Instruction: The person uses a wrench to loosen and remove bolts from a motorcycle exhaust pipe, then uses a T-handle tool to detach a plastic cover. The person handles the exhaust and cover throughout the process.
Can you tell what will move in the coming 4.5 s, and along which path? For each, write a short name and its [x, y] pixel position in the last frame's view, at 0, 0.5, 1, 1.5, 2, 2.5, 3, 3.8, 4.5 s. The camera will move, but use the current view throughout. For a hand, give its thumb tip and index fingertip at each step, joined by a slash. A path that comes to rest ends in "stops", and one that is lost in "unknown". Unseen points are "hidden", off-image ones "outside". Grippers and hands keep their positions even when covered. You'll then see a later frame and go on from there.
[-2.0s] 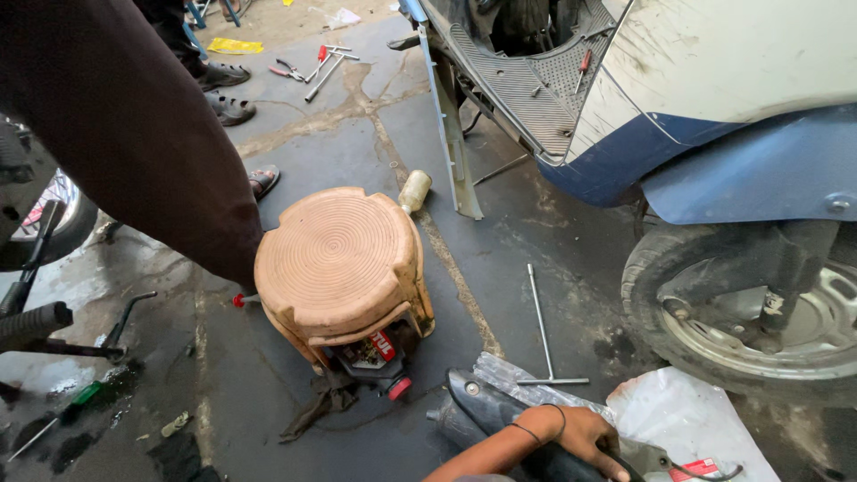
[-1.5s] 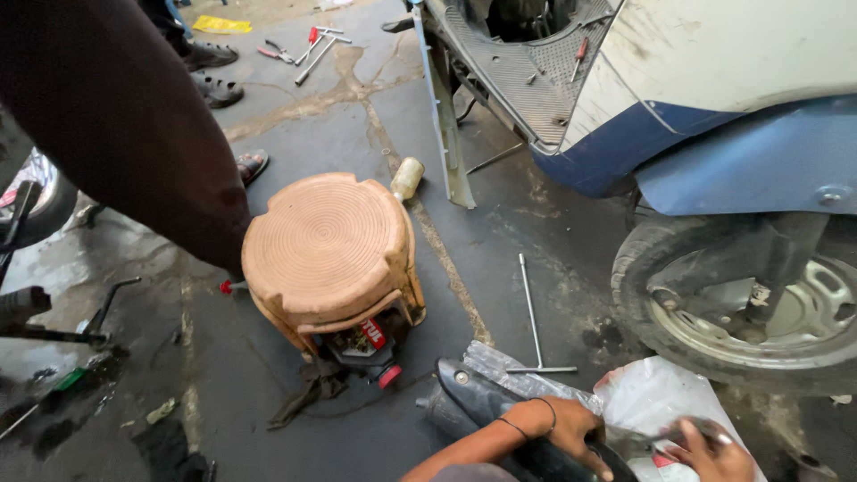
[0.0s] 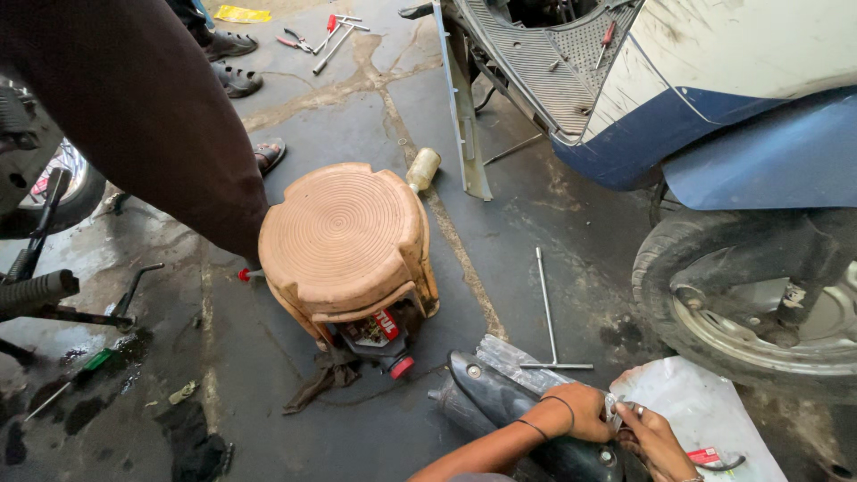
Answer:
grey exhaust muffler with black cover: [533, 415] [534, 420] [536, 421] [538, 423] [537, 424] [537, 425] [537, 434] [556, 466] [542, 457]
small silver wrench: [616, 410] [613, 398] [614, 406] [618, 406] [622, 407] [617, 406] [619, 420] outside outside
left hand: [620, 438]/[605, 423] [630, 443]/[605, 426] [629, 442]/[611, 430] [628, 438]/[613, 430] [627, 439]/[613, 430] [623, 437]/[609, 431] [625, 447]/[608, 437] outside outside
right hand: [610, 393]/[600, 401] [597, 389]/[592, 383] [603, 397]/[598, 393] [613, 391]/[607, 390] [619, 392]/[617, 390] [608, 392]/[604, 388] [613, 395]/[604, 408] [639, 476]/[643, 468] outside

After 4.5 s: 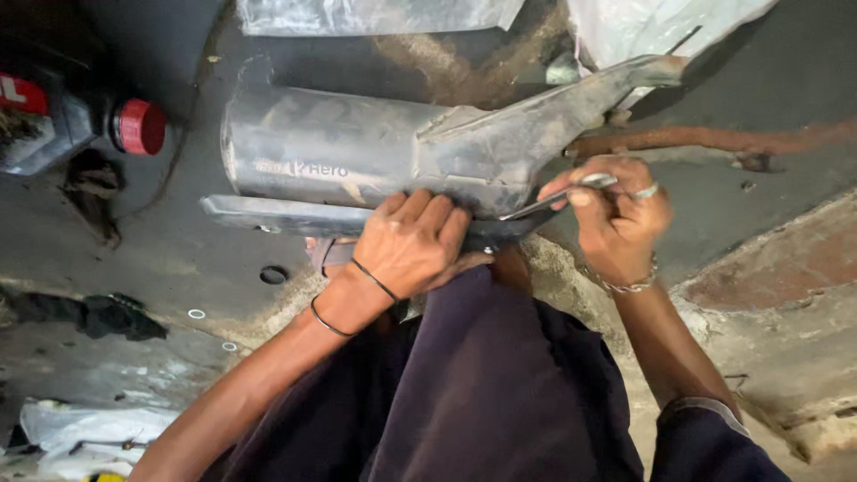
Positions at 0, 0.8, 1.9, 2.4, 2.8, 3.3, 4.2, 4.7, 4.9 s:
grey exhaust muffler with black cover: [422, 154] [428, 170] stops
small silver wrench: [552, 199] [529, 237] [537, 248] [521, 226] [487, 215] [499, 218] [533, 242] stops
left hand: [485, 258]/[452, 224] [448, 260]/[459, 237] [427, 272]/[417, 265] [428, 274]/[416, 267] [428, 276]/[421, 265] [427, 275]/[423, 265] [434, 274]/[419, 267] stops
right hand: [576, 185]/[591, 163] [552, 243]/[558, 232] [580, 250]/[573, 234] [551, 238]/[543, 208] [509, 228]/[506, 201] [525, 230]/[508, 205] [592, 250]/[568, 226] stops

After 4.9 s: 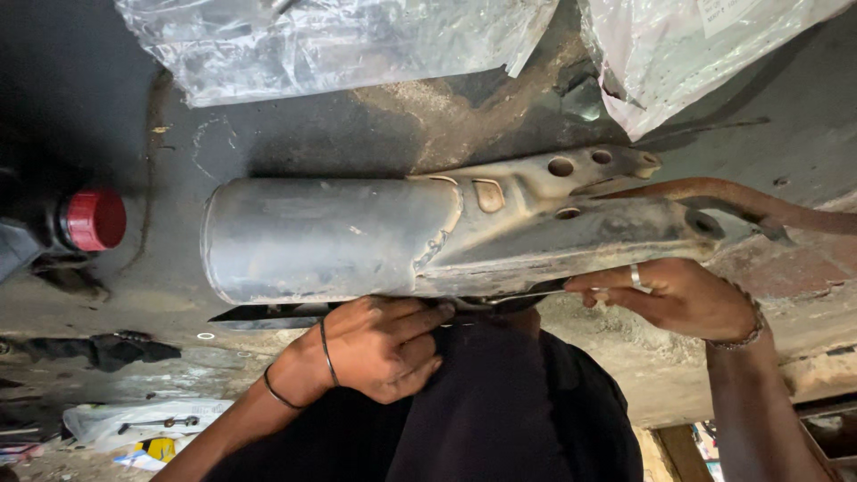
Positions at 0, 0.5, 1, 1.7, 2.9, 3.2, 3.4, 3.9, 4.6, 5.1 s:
grey exhaust muffler with black cover: [422, 236] [422, 234] [421, 235] [421, 239] [449, 266] [473, 300] [472, 305] [445, 314] [436, 271] [440, 261]
small silver wrench: [538, 293] [517, 302] [471, 304] [517, 307] [696, 260] [703, 267] [704, 275] [694, 335] [700, 309] [706, 316]
left hand: [432, 363]/[413, 353] [432, 363]/[413, 351] [432, 367]/[414, 350] [436, 367]/[414, 353] [456, 361]/[442, 356] [456, 365]/[450, 362] [458, 359]/[458, 351] [447, 357]/[445, 350] [435, 350]/[431, 337] [438, 339]/[431, 331]
right hand: [605, 307]/[573, 282] [581, 320]/[535, 293] [509, 313]/[490, 291] [584, 324]/[543, 300] [659, 263]/[629, 233] [651, 254]/[646, 224] [649, 257]/[649, 229] [626, 336]/[634, 281] [642, 313]/[652, 251] [644, 306]/[666, 258]

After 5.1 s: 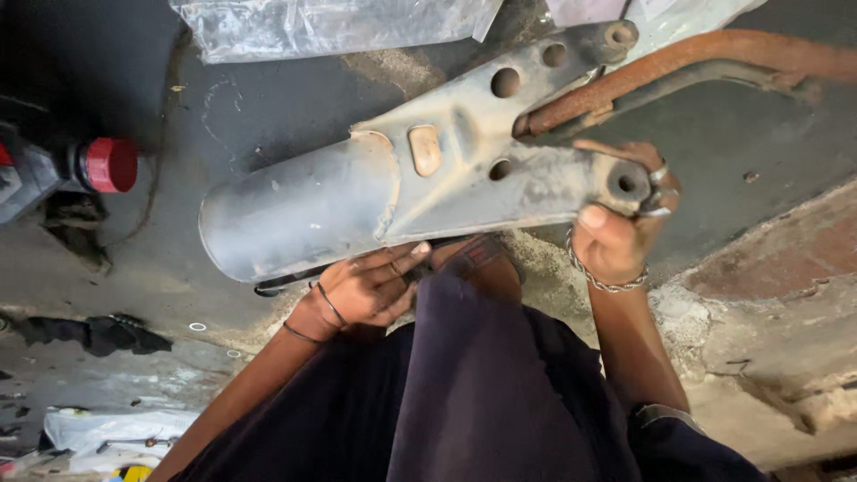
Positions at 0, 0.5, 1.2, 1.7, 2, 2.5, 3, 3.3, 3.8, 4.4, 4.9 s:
small silver wrench: [652, 209] [651, 222] [649, 208] [654, 205] [573, 223] [510, 249] [497, 257] [492, 273] [485, 275] [497, 270] [517, 260]
right hand: [596, 208]/[612, 158] [601, 221]/[617, 163] [591, 210]/[616, 147] [629, 192]/[604, 192] [580, 212]/[560, 216] [543, 254]/[522, 241] [520, 275]/[505, 250] [498, 296]/[485, 256] [486, 278]/[466, 259] [495, 269]/[476, 261] [507, 251]/[482, 258]

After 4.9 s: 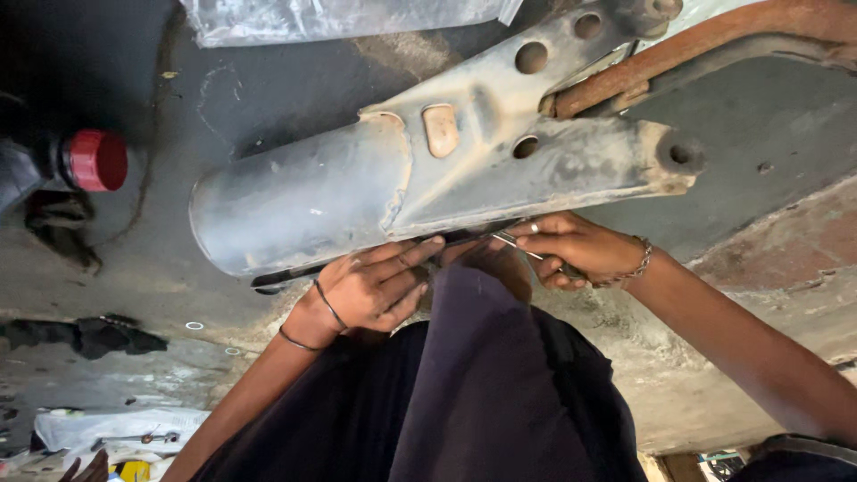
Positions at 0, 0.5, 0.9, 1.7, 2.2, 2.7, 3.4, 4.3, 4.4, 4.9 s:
grey exhaust muffler with black cover: [412, 177] [413, 177] [414, 175] [415, 180] [416, 180] [404, 164] [397, 194] [391, 185] [391, 183] [390, 190]
small silver wrench: [533, 254] [512, 276] [497, 258] [504, 242] [512, 236] [522, 229] [481, 213] [480, 213] [480, 210] [503, 224]
left hand: [421, 286]/[423, 267] [423, 292]/[421, 275] [423, 293]/[416, 282] [419, 290]/[414, 273] [419, 285]/[411, 273] [421, 285]/[414, 272] [478, 271]/[471, 213] [482, 249]/[461, 206] [477, 247]/[458, 203] [484, 249]/[462, 203]
right hand: [523, 246]/[495, 252] [500, 264]/[481, 260] [480, 271]/[464, 263] [498, 254]/[488, 260] [524, 243]/[522, 240] [533, 222]/[528, 213] [493, 225]/[489, 222] [471, 224]/[458, 207] [475, 219]/[464, 208] [496, 236]/[505, 226]

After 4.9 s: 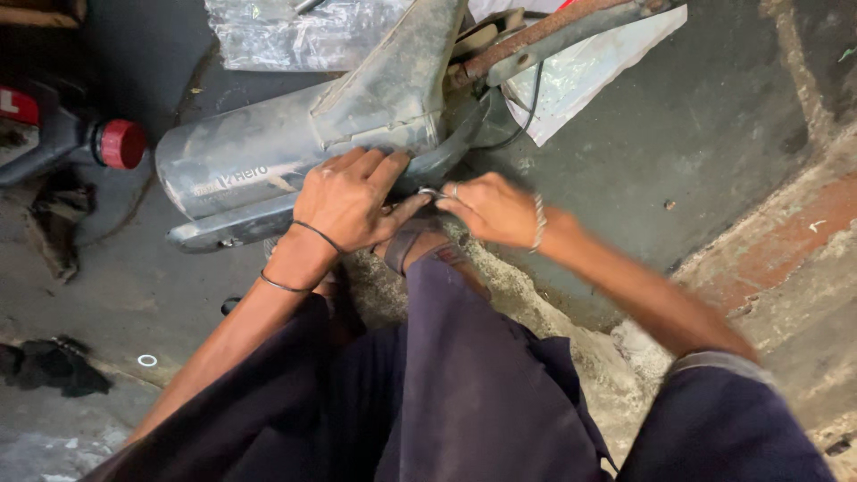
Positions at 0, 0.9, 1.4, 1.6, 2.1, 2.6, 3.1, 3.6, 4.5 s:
small silver wrench: [442, 195] [418, 218] [395, 241] [407, 241] [396, 244] [382, 248] [428, 199] [459, 191] [410, 144]
left hand: [420, 198]/[401, 155] [426, 207]/[397, 160] [427, 197]/[399, 160] [427, 198]/[398, 161] [423, 203]/[397, 162] [422, 199]/[399, 158] [425, 194]/[397, 156] [425, 197]/[397, 157] [416, 199]/[381, 171]
right hand: [435, 204]/[444, 200] [414, 226]/[398, 228] [413, 219]/[393, 220] [413, 221]/[393, 227] [406, 224]/[387, 221] [412, 221]/[394, 220] [430, 217]/[426, 222] [485, 190]/[486, 180] [418, 128]/[429, 110]

